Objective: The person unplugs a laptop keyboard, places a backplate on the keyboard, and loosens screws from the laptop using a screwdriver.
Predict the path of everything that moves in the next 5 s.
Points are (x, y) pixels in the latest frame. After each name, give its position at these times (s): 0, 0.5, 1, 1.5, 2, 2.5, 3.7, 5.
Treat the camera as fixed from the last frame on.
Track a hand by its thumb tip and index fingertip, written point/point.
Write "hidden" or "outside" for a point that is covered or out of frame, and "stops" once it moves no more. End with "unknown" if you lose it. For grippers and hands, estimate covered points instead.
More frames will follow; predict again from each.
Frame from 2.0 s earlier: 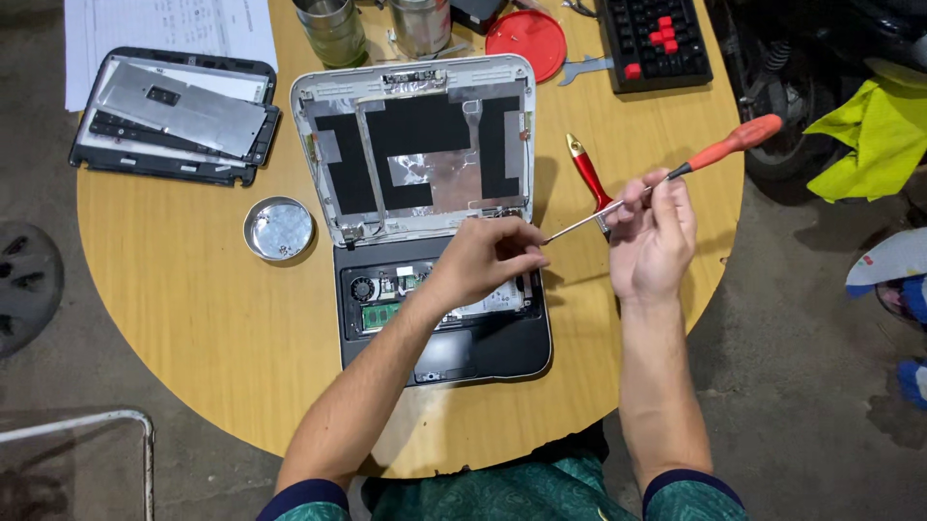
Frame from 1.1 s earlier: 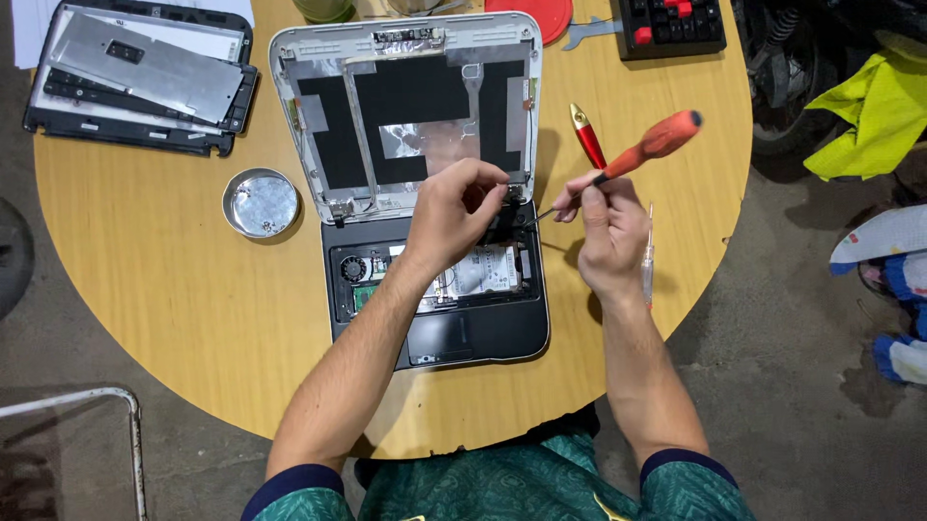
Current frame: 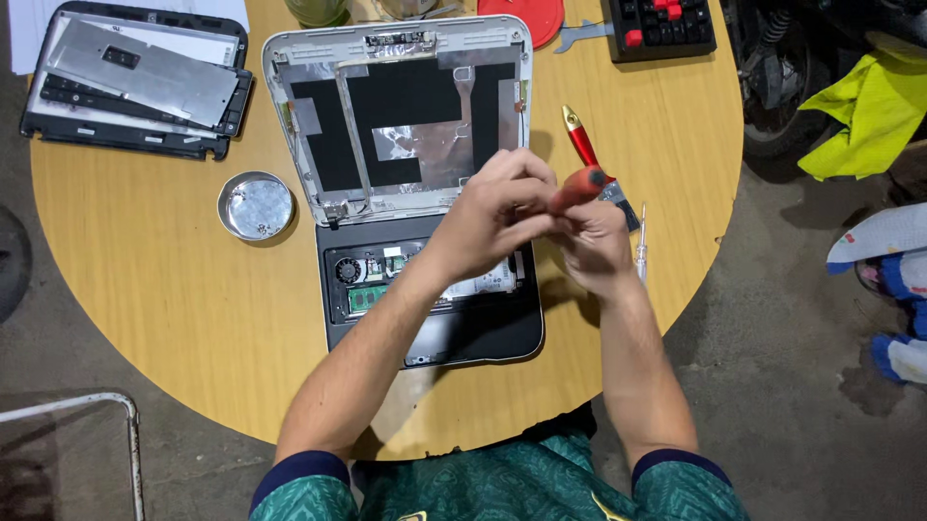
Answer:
long orange-handled screwdriver: (568, 197) (567, 199) (569, 211) (671, 148) (665, 155) (634, 155) (530, 184) (400, 224)
left hand: (561, 217)/(556, 217) (560, 220)/(546, 215) (566, 227)/(544, 220) (508, 196)/(514, 214) (519, 247)/(520, 231) (313, 221)/(304, 218) (258, 215)/(256, 218) (389, 241)/(394, 217)
right hand: (536, 220)/(546, 237) (543, 217)/(535, 222) (519, 221)/(533, 221) (619, 176)/(595, 179) (615, 180)/(591, 182) (581, 182)/(570, 184) (466, 212)/(461, 209) (395, 252)/(387, 257)

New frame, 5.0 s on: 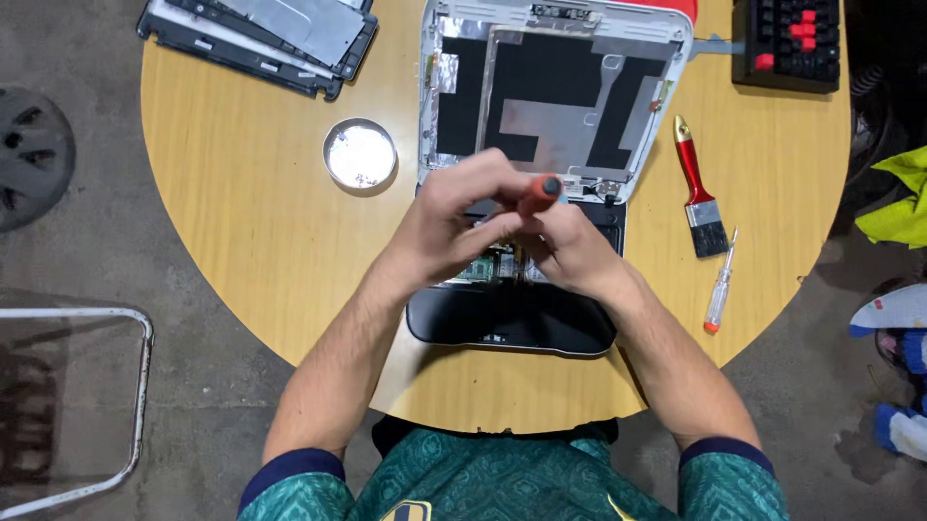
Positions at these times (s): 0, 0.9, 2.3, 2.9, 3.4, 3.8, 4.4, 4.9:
long orange-handled screwdriver: (533, 201) (559, 193) (527, 205) (554, 209) (539, 216) (646, 136) (607, 157) (582, 169)
left hand: (536, 216)/(551, 193) (517, 224)/(526, 220) (513, 235)/(505, 233) (520, 239)/(521, 221) (521, 237)/(496, 227) (508, 232)/(514, 205) (478, 199)/(490, 189) (494, 227)/(489, 219)
right hand: (505, 228)/(496, 232) (567, 223)/(566, 152) (517, 219)/(505, 218) (519, 231)/(522, 222) (505, 235)/(514, 231) (612, 152)/(603, 148) (566, 177)/(559, 173) (539, 195)/(533, 190)

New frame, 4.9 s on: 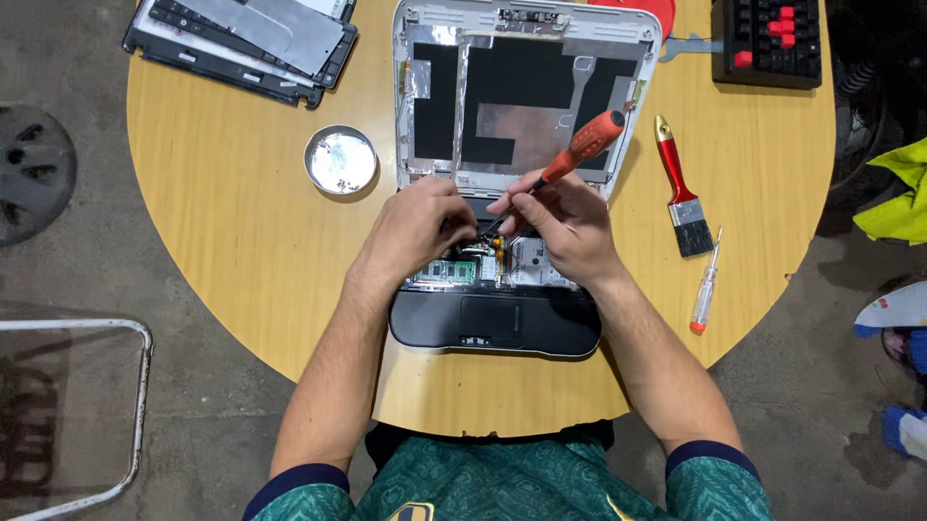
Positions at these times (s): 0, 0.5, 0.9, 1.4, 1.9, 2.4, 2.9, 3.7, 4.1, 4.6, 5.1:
long orange-handled screwdriver: (553, 172) (547, 179) (496, 220) (487, 235) (503, 207) (506, 200) (520, 204) (521, 201) (556, 165) (562, 161) (555, 166)
left hand: (474, 232)/(469, 224) (470, 233)/(463, 230) (467, 223)/(457, 224) (468, 231)/(460, 227) (467, 231)/(457, 227) (468, 231)/(459, 224) (468, 231)/(461, 231) (466, 231)/(460, 229) (467, 231)/(462, 230) (464, 254)/(469, 239) (482, 277)/(476, 241)
right hand: (513, 198)/(507, 194) (506, 204)/(498, 197) (475, 232)/(462, 226) (482, 236)/(466, 235) (478, 226)/(457, 224) (484, 223)/(469, 217) (479, 230)/(480, 222) (482, 226)/(474, 219) (519, 197)/(501, 186) stops

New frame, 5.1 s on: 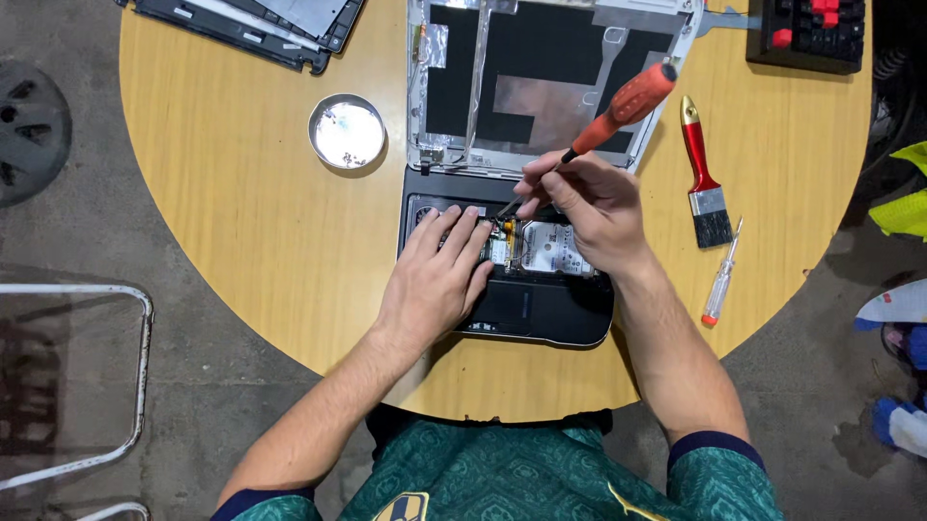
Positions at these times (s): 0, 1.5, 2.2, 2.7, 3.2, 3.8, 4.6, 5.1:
long orange-handled screwdriver: (579, 148) (526, 162) (522, 184) (588, 181) (589, 182) (650, 188) (480, 135) (439, 128)
left hand: (493, 261)/(489, 223) (485, 259)/(487, 227) (481, 261)/(487, 225) (478, 256)/(472, 230) (471, 253)/(462, 253) (360, 160)/(352, 151) (342, 150)/(343, 154) (349, 156)/(349, 161)
right hand: (540, 173)/(525, 167) (507, 176)/(559, 112) (500, 201)/(551, 176) (637, 170)/(710, 121) (684, 149)/(743, 111) (709, 136)/(725, 138) (538, 118)/(585, 89) (478, 106)/(526, 76)

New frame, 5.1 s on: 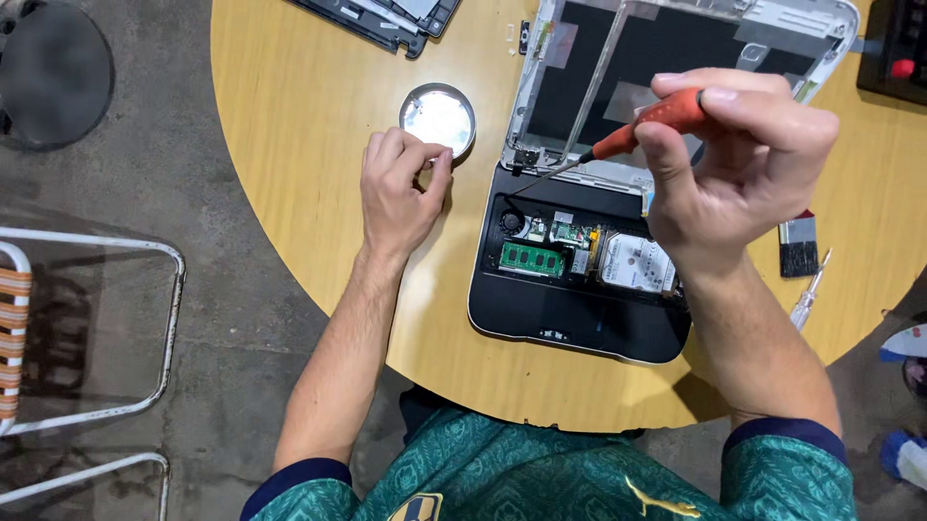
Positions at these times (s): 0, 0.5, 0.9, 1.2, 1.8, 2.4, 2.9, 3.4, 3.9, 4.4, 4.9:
long orange-handled screwdriver: (603, 149) (567, 152) (557, 169) (548, 160) (543, 141) (536, 180) (539, 187) (540, 192) (539, 174) (538, 158) (545, 153)
left hand: (446, 152)/(444, 156) (468, 167)/(463, 154) (533, 197)/(535, 191) (538, 193)/(510, 191) (525, 185)/(527, 177) (514, 200)/(506, 195) (521, 202)/(500, 198) (527, 200)/(504, 204) (528, 201)/(516, 199) (530, 199)/(530, 204) (538, 200)/(508, 193)
right hand: (655, 132)/(725, 108) (567, 162)/(609, 130) (556, 179)/(575, 168) (604, 162)/(533, 129) (527, 171)/(550, 155) (522, 207)/(524, 193) (524, 210)/(532, 219) (521, 215)/(530, 201) (542, 198)/(529, 216) (535, 186)/(518, 185) (529, 185)/(520, 177)

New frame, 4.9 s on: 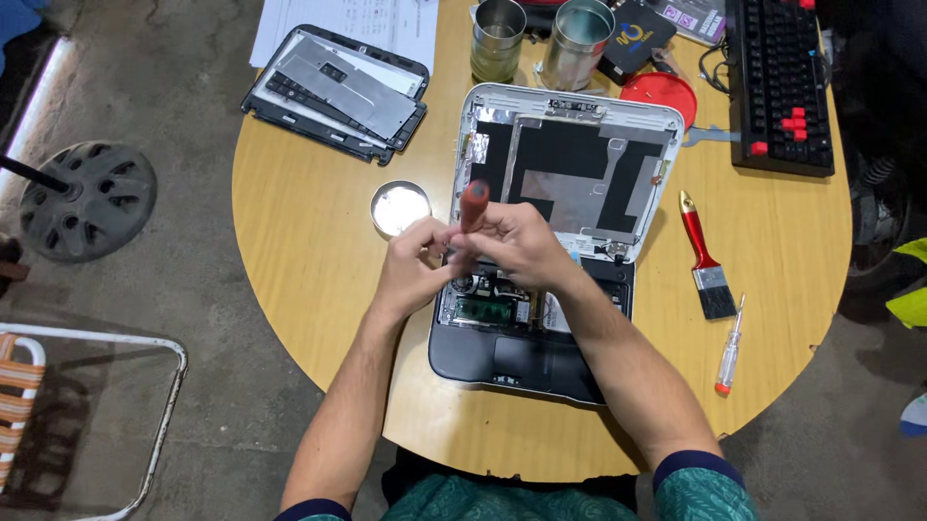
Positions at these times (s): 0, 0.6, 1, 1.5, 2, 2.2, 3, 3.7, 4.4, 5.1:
long orange-handled screwdriver: (469, 219) (571, 140) (568, 138) (626, 205) (606, 270) (580, 276) (458, 296) (424, 295) (459, 298) (439, 287)
left hand: (474, 257)/(449, 253) (472, 255)/(469, 234) (472, 251)/(467, 239) (385, 222)/(384, 221) (399, 220)/(395, 223) (409, 221)/(410, 227) (431, 293)/(461, 237) (471, 285)/(446, 285) (461, 309)/(456, 306) (450, 302)/(439, 306)
right hand: (452, 239)/(446, 234) (545, 160)/(532, 160) (539, 160)/(527, 159) (595, 227)/(586, 225) (566, 278)/(560, 273) (541, 289)/(528, 285) (452, 308)/(450, 305) (487, 297)/(483, 264) (459, 321)/(435, 274) (435, 299)/(428, 294)

